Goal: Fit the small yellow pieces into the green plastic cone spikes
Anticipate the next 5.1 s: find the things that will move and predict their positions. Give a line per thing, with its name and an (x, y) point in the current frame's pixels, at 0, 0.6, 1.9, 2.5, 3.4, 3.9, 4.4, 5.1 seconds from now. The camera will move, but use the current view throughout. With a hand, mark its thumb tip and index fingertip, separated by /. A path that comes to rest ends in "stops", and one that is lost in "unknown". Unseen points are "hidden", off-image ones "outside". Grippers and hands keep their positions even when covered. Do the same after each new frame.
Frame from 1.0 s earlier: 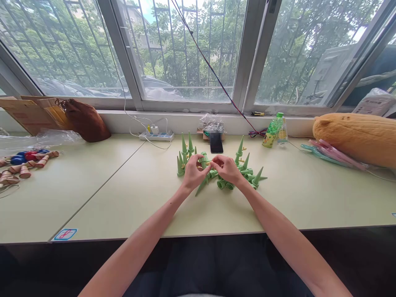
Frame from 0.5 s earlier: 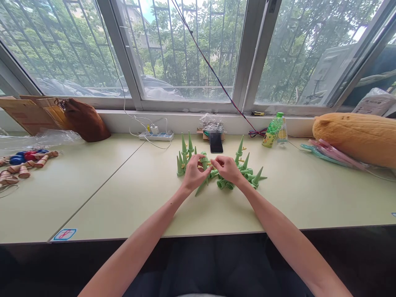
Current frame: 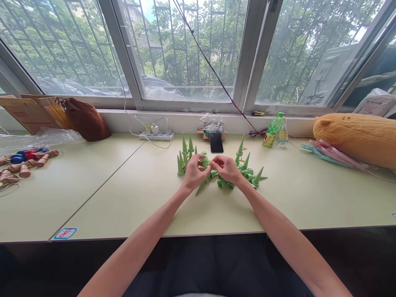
right hand: (210, 162)/(213, 166) (211, 159)/(217, 170) (211, 162)/(213, 167) (211, 160)/(216, 169) (212, 158)/(219, 172) stops

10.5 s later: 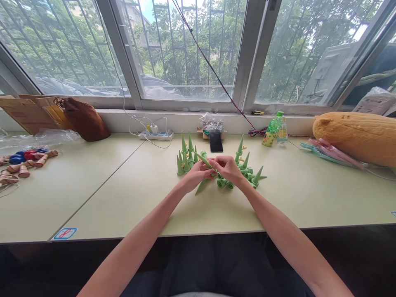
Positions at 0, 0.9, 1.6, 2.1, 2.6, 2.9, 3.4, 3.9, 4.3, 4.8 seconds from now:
green plastic cone spike: (205, 162) (203, 160) (204, 161) (204, 161) (204, 161) (204, 158) (209, 161) (212, 155) (223, 152) (225, 151)
small yellow piece: (210, 166) (209, 168) (210, 168) (210, 168) (210, 169) (211, 165) (214, 162) (217, 161) (226, 157) hidden
left hand: (217, 169)/(218, 162) (217, 172)/(215, 169) (216, 175)/(213, 173) (216, 176)/(213, 173) (216, 176)/(211, 174) (217, 171)/(212, 169) (211, 168)/(210, 166) (212, 166)/(210, 161) (209, 163)/(209, 161) (210, 164)/(208, 170)
right hand: (210, 162)/(218, 170) (207, 169)/(211, 169) (207, 170)/(211, 170) (207, 171)/(211, 171) (207, 171)/(211, 170) (208, 167)/(211, 166) (207, 163)/(208, 161) (210, 160)/(209, 159) (221, 150)/(220, 153) (226, 150)/(224, 150)

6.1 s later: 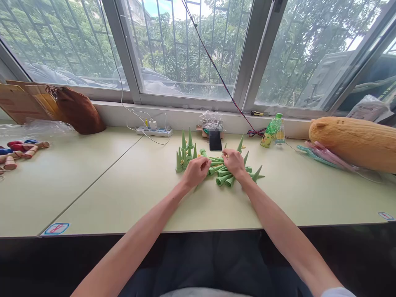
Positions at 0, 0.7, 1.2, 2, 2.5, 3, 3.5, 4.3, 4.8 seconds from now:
left hand: (211, 162)/(208, 169) (212, 164)/(207, 172) (213, 164)/(207, 173) (212, 164)/(206, 172) (212, 164)/(205, 172) (212, 164)/(206, 172) (212, 164)/(206, 173) (209, 156)/(207, 161) (206, 154)/(201, 164)
right hand: (224, 155)/(222, 154) (221, 161)/(219, 157) (222, 161)/(219, 157) (222, 161)/(222, 160) (222, 161)/(223, 159) (222, 159)/(222, 157) (222, 161)/(223, 159) (210, 158)/(209, 158) (220, 154)/(216, 151)

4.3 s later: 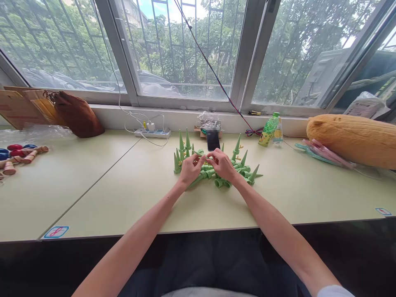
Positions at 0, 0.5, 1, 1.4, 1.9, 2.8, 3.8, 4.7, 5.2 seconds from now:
small yellow piece: hidden hidden (215, 163) (215, 163) (215, 163) (216, 161) (216, 161) (218, 158) (207, 157)
left hand: (207, 157)/(205, 161) (203, 155)/(199, 165) (205, 155)/(198, 167) (205, 156)/(198, 167) (206, 157)/(199, 167) (206, 157)/(199, 168) (206, 157)/(199, 167) (205, 157)/(197, 168) (201, 154)/(195, 163)
right hand: (207, 159)/(207, 158) (217, 154)/(214, 151) (221, 159)/(215, 155) (218, 160)/(213, 155) (217, 162)/(212, 157) (217, 162)/(214, 162) (218, 162)/(215, 161) (219, 157)/(217, 159) (208, 157)/(203, 156)

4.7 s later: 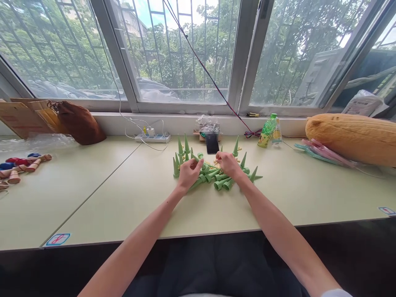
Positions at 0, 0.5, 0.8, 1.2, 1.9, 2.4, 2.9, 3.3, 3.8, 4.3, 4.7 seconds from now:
small yellow piece: (217, 161) (206, 160) (206, 159) (206, 159) (205, 160) (205, 160) (207, 161) (207, 161) (208, 159) stops
left hand: (204, 160)/(196, 171) (200, 158)/(195, 166) (200, 157)/(193, 167) (201, 158)/(193, 167) (203, 159)/(194, 167) (203, 159)/(195, 166) (199, 157)/(202, 163) (198, 156)/(204, 161) (203, 158)/(203, 159) stops
right hand: (218, 160)/(216, 161) (207, 160)/(202, 159) (208, 160)/(203, 159) (207, 161)/(203, 160) (206, 162)/(203, 162) (205, 164)/(201, 161) (207, 163)/(205, 161) (208, 160)/(207, 161) (210, 158)/(209, 160) stops

